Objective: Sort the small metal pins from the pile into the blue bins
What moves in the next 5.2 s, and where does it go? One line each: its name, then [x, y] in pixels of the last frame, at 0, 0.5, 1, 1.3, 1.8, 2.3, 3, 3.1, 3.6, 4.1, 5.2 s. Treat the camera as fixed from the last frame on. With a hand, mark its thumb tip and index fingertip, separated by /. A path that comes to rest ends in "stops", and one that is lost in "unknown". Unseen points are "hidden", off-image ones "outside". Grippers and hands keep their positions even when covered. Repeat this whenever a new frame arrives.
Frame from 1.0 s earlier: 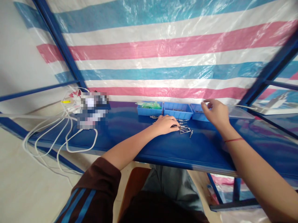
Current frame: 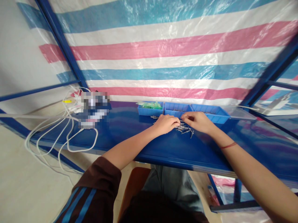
small metal pin: hidden hidden hidden [177, 127] [177, 126] [178, 115] [178, 116] [178, 113] hidden hidden hidden
small metal pin: hidden hidden hidden hidden hidden hidden hidden hidden hidden [174, 111] [180, 111]
left hand: [179, 123]/[179, 125] [177, 121]/[178, 123] [176, 123]/[176, 125] [176, 124]/[176, 125] [175, 124]/[176, 126] [179, 119]/[177, 123] [179, 118]/[176, 118] [179, 118]/[176, 113] [182, 130]/[180, 129] [173, 112]/[174, 114] [176, 113]/[173, 110]
right hand: [183, 119]/[182, 122] [179, 122]/[178, 122] [179, 129]/[178, 129] [179, 128]/[178, 128] [178, 126]/[177, 127] [179, 117]/[178, 116] [179, 117]/[180, 119] [182, 114]/[181, 117] [200, 103]/[208, 101] [176, 112]/[174, 113] [186, 106]/[185, 110]

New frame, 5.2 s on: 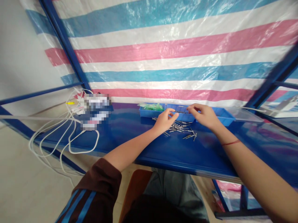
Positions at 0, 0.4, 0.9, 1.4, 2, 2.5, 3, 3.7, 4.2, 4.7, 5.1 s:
small metal pin: hidden hidden hidden [183, 128] [182, 119] [182, 112] hidden hidden hidden hidden hidden
left hand: [178, 115]/[176, 112] [177, 125]/[179, 123] [182, 131]/[181, 126] [184, 131]/[181, 130] [182, 119]/[182, 119] [179, 113]/[180, 112] [185, 131]/[186, 125] [187, 136]/[192, 133] [186, 134]/[192, 133] [187, 136]/[185, 135] [184, 131]/[188, 131]
right hand: [189, 108]/[187, 112] [211, 105]/[212, 106] [193, 139]/[190, 134] [183, 130]/[184, 132] [181, 122]/[182, 125] [183, 115]/[183, 116] [213, 106]/[214, 107] [190, 115]/[188, 118] [188, 116]/[187, 119] [187, 121]/[186, 124] [189, 124]/[188, 127]

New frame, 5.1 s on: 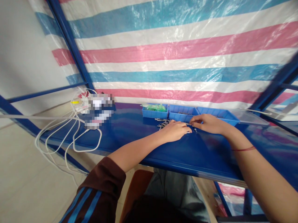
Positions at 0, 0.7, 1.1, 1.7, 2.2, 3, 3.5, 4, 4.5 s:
small metal pin: [189, 124] [187, 120] [186, 115] [184, 115] [184, 115] [184, 115] [184, 116] [199, 106] hidden
left hand: [187, 132]/[191, 132] [184, 120]/[188, 120] [186, 117]/[185, 114] [183, 113]/[183, 113] [184, 113]/[183, 113] [185, 113]/[184, 113] [185, 114]/[184, 113] [187, 126]/[187, 122] [187, 133]/[185, 129]
right hand: [192, 125]/[191, 128] [187, 125]/[187, 126] [185, 120]/[184, 122] [184, 120]/[181, 118] [184, 119]/[182, 120] [184, 120]/[182, 121] [183, 120]/[181, 121] [202, 104]/[202, 106] [213, 106]/[214, 107]

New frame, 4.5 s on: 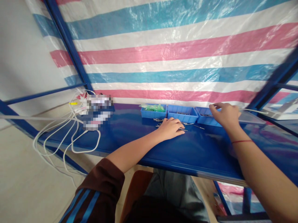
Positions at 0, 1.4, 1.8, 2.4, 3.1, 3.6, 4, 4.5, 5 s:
small metal pin: [200, 127] [200, 127] [200, 127] [200, 127] [196, 126] [185, 119] [182, 115] [181, 116] [182, 111]
left hand: [185, 132]/[184, 129] [181, 115]/[183, 116] [183, 117]/[182, 116] [183, 128]/[184, 126] [177, 126]/[178, 127] [184, 124]/[184, 124] [185, 120]/[184, 123] [184, 120]/[185, 121] [182, 117]/[180, 112]
right hand: [211, 106]/[212, 107] [183, 114]/[182, 114] [183, 114]/[182, 114] [209, 110]/[211, 113] [196, 126]/[196, 127] [183, 118]/[185, 120] [183, 114]/[183, 115] [181, 116]/[182, 118] [188, 113]/[187, 115]

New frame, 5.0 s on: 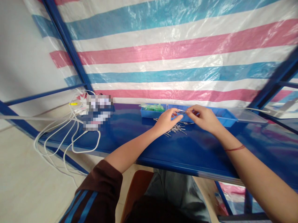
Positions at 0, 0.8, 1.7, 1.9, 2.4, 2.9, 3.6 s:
left hand: [182, 117]/[180, 112] [160, 121]/[163, 120] [161, 122]/[159, 123] [164, 124]/[162, 125] [176, 124]/[175, 123] [177, 144]/[178, 138] [181, 114]/[179, 112]
right hand: [189, 112]/[187, 114] [191, 126]/[187, 126] [187, 125]/[186, 127] [188, 126]/[188, 128] [192, 127]/[187, 127] [193, 125]/[189, 126] [181, 114]/[180, 115]

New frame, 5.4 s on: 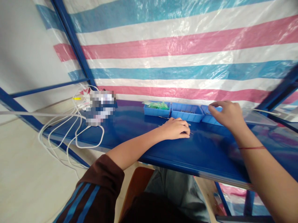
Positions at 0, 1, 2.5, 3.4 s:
left hand: [190, 138]/[187, 137] [180, 108]/[180, 110] [184, 130]/[184, 130] [187, 117]/[187, 117]
right hand: [209, 107]/[209, 107] [186, 114]/[184, 111] [214, 106]/[218, 105] [182, 120]/[182, 122]

